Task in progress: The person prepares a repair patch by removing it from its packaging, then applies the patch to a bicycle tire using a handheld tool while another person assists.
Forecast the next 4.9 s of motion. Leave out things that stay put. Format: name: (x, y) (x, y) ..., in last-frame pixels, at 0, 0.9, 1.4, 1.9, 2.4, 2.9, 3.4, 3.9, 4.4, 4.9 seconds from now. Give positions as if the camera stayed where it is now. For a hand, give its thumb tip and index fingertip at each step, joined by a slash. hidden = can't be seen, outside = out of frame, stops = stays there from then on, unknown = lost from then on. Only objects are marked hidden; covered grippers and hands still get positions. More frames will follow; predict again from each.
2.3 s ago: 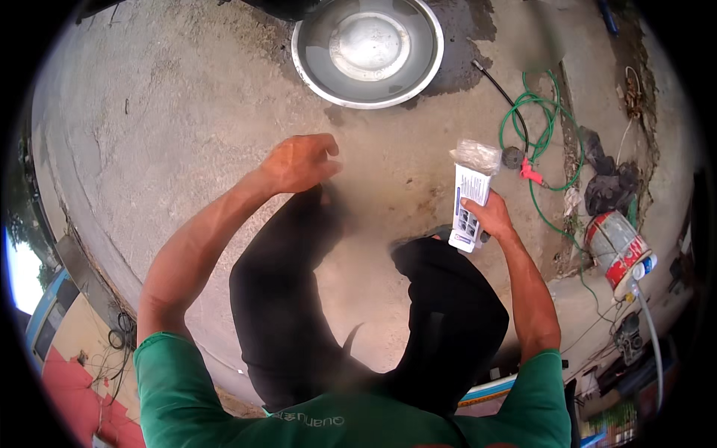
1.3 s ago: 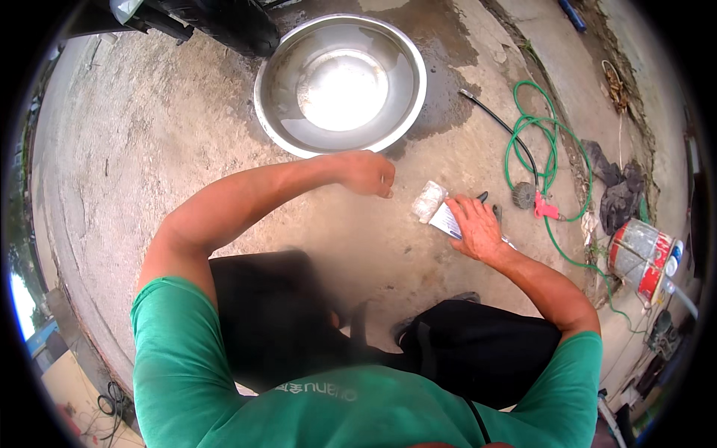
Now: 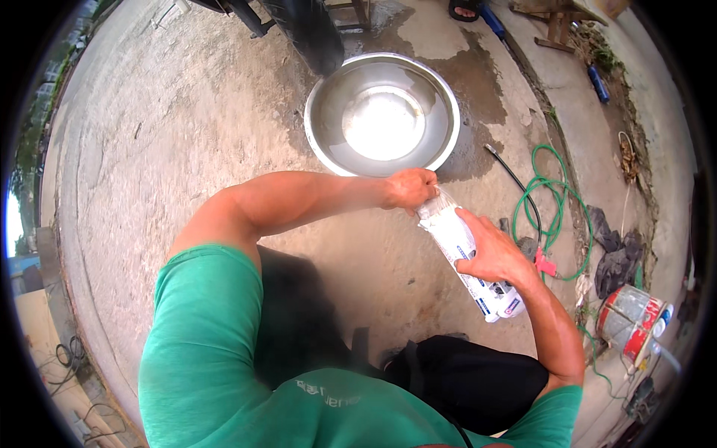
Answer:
white and blue cardboard box: (470, 262) (476, 276) (472, 277) (482, 258) (497, 252) (508, 245) (514, 227) (528, 242) (535, 243) (494, 272)
clear plastic bag of repair strip sheets: (437, 206) (435, 220) (422, 223) (445, 183) (472, 203) (469, 183) (447, 200) (450, 195) (445, 189) (454, 195)
left hand: (436, 192)/(432, 196) (432, 182)/(424, 190) (402, 135)/(402, 122) (439, 193)/(463, 162) (458, 191)/(460, 201) (458, 163)/(465, 165) (446, 209)/(453, 191) (422, 184)/(429, 173) (405, 172)/(413, 160) (416, 179)/(424, 169)
right hand: (463, 265)/(464, 212) (450, 264)/(455, 220) (445, 269)/(444, 230) (479, 246)/(453, 217) (489, 263)/(463, 208) (486, 250)/(481, 188) (477, 242)/(477, 181) (494, 254)/(502, 197) (504, 250)/(513, 198) (489, 241)/(501, 218)

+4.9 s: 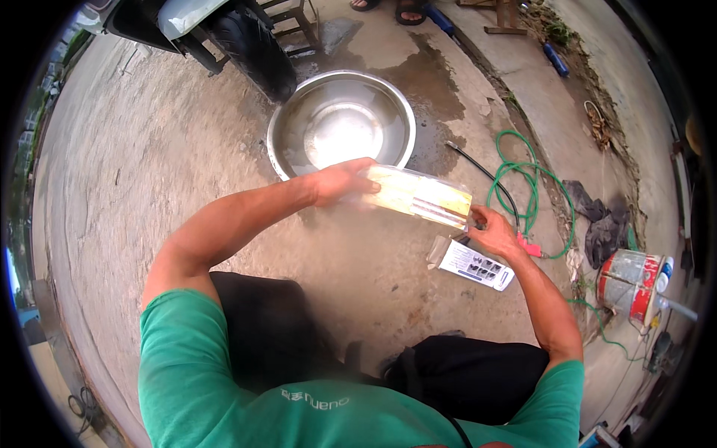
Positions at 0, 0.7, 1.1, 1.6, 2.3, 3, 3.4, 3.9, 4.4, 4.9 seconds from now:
white and blue cardboard box: (474, 264) (474, 264) (467, 262) (475, 259) (460, 252) (445, 259) (448, 275) stops
clear plastic bag of repair strip sheets: (417, 196) (425, 208) (400, 236) (406, 236) (399, 218) (413, 237) (401, 250) stops
small yellow sheet of repair strips: (440, 205) (472, 197) (466, 243) (457, 259) (461, 251) (437, 253) (446, 236) (432, 190) (437, 187) (442, 186)
left hand: (377, 188)/(385, 177) (396, 198)/(400, 186) (374, 225)/(379, 211) (382, 226)/(384, 212) (376, 195)/(379, 187) (417, 250)/(412, 229) (421, 227)/(408, 228) (412, 186)/(415, 179) (415, 186)/(419, 175) (426, 213)/(428, 185)
right hand: (465, 235)/(474, 211) (466, 208)/(470, 191) (464, 262)/(465, 228) (464, 274)/(457, 236) (462, 268)/(452, 227) (438, 271)/(438, 228) (443, 246)/(451, 238) (456, 199)/(471, 162) (449, 188)/(446, 192) (454, 175)/(450, 188)

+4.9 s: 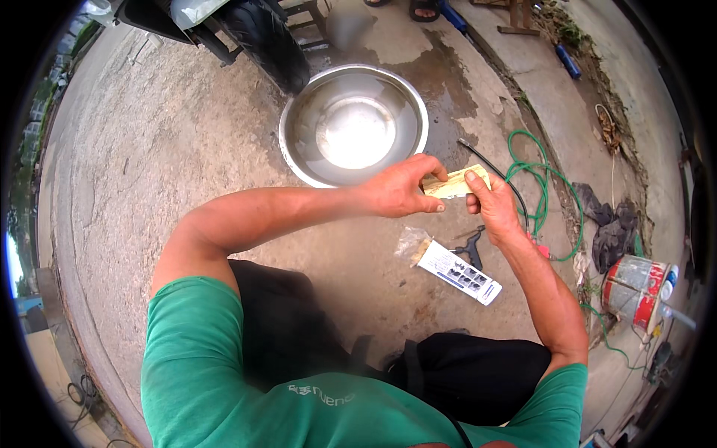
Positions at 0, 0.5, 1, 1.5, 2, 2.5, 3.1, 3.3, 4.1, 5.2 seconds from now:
small yellow sheet of repair strips: (455, 183) (470, 176) (475, 177) (472, 176) (457, 181) (434, 187) (432, 190) (428, 182) (419, 183) (413, 216)
left hand: (439, 209)/(441, 180) (447, 205)/(448, 194) (444, 198)/(448, 193) (443, 200)/(448, 198) (451, 201)/(450, 194) (429, 167)/(432, 175) (432, 181)/(426, 182) (426, 171)/(426, 177) (423, 165)/(427, 174) (434, 193)/(432, 194)
right hand: (467, 172)/(462, 185) (470, 177)/(468, 180) (472, 182)/(469, 182) (473, 178)/(469, 181) (444, 208)/(451, 205) (456, 197)/(453, 204) (454, 190)/(451, 190) (454, 188)/(450, 187) (448, 197)/(445, 192) (446, 206)/(447, 215)

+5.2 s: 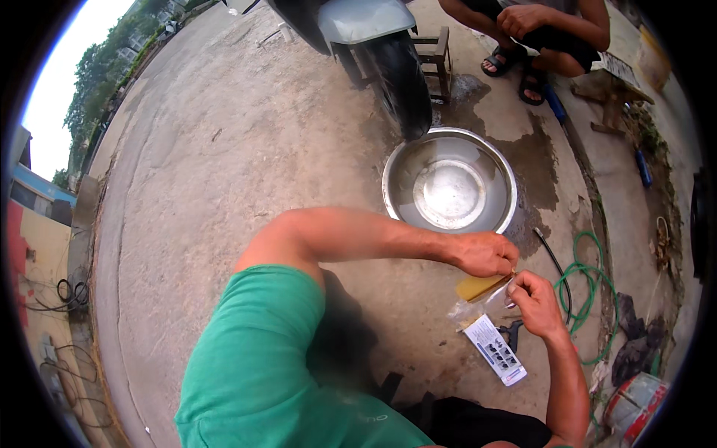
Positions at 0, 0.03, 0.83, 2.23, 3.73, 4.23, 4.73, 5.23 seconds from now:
small yellow sheet of repair strips: (482, 287) (482, 288) (498, 267) (479, 280) (496, 290) (513, 272) (498, 291) (502, 293)
left hand: (507, 272)/(503, 273) (509, 272)/(504, 274) (514, 252)/(515, 255) (499, 265)/(500, 259) (493, 284)/(494, 276) (507, 265)/(502, 260) (484, 288)/(482, 278) (486, 306)/(480, 296)
right hand: (512, 287)/(510, 294) (514, 287)/(511, 295) (517, 281)/(512, 281) (510, 278)/(514, 273) (491, 294)/(494, 291) (513, 280)/(519, 282) (499, 295)/(509, 295) (514, 300)/(516, 295)

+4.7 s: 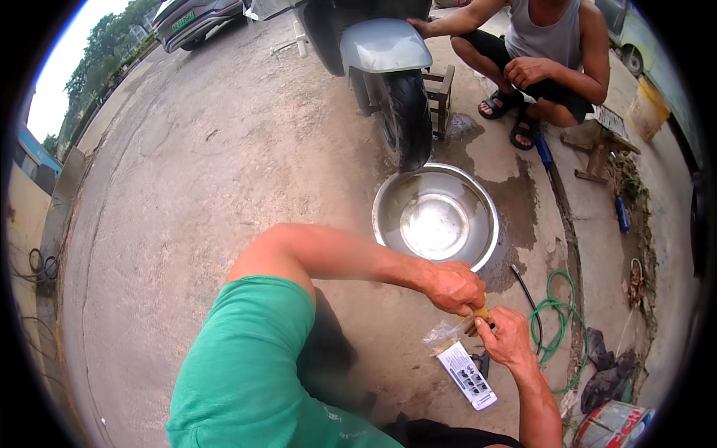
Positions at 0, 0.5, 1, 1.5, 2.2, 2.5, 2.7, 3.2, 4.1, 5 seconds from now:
white and blue cardboard box: (466, 375) (466, 375) (466, 375) (466, 375) (466, 375) (466, 375) (464, 369) (473, 365) (476, 347) (475, 342)
clear plastic bag of repair strip sheets: (441, 338) (441, 338) (441, 338) (441, 338) (441, 338) (441, 338) (441, 338) (443, 339) (450, 312) (468, 293)
small yellow sheet of repair strips: (477, 318) (481, 318) (515, 299) (523, 291) (498, 296) (477, 287) (467, 293) (451, 319) (453, 308) (469, 294)
brown tire plug strip: hidden (471, 335) (493, 306) (507, 295) (506, 281) (488, 270) (477, 281) (462, 310) (464, 297) (482, 286)
left hand: (465, 314)/(464, 306) (467, 330)/(461, 321) (469, 315)/(461, 308) (480, 311)/(475, 308) (482, 293)/(471, 301) (465, 286)/(453, 288) (453, 291)/(441, 291) (439, 314)/(428, 311) (443, 300)/(433, 300) (458, 293)/(455, 289)
right hand: (478, 322)/(487, 323) (493, 326)/(494, 323) (540, 298)/(533, 295) (532, 305)/(532, 300) (496, 304)/(488, 300) (471, 331)/(478, 322) (454, 372)/(468, 344) (460, 376)/(470, 342) (464, 359)/(474, 323) (468, 346)/(487, 311)

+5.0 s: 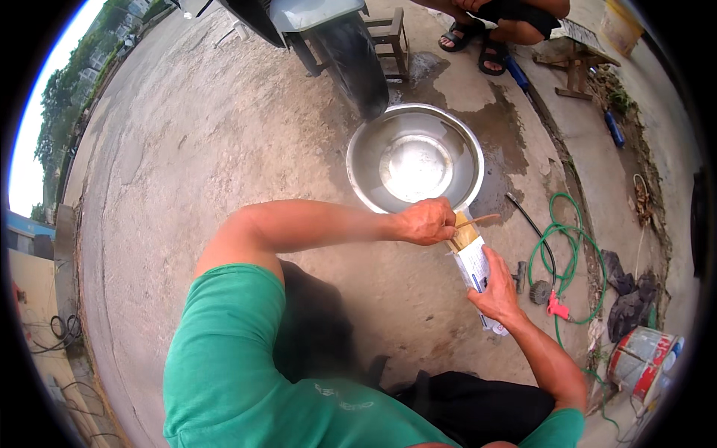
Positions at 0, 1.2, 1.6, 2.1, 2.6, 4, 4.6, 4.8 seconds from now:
white and blue cardboard box: (482, 282) (505, 317) (491, 349) (497, 352) stops
clear plastic bag of repair strip sheets: (462, 231) (486, 277) (478, 321) stops
small yellow sheet of repair strips: (463, 232) (491, 281) (479, 325) stops
brown tire plug strip: (476, 221) (463, 127) (482, 192) (459, 125) (450, 211) (479, 196) (473, 195) (485, 204)
left hand: (452, 233)/(448, 229) (442, 151)/(430, 156) (453, 206)/(445, 202) (440, 147)/(428, 151) (438, 232)/(434, 225) (469, 201)/(467, 196) (468, 196)/(463, 192) (478, 200)/(473, 194)
right hand: (475, 288)/(488, 247) (497, 325)/(511, 291) (484, 363)/(498, 336) (518, 286)/(526, 269) (452, 212)/(455, 205) (482, 203)/(482, 201) (479, 201)/(481, 198) (489, 206)/(490, 204)

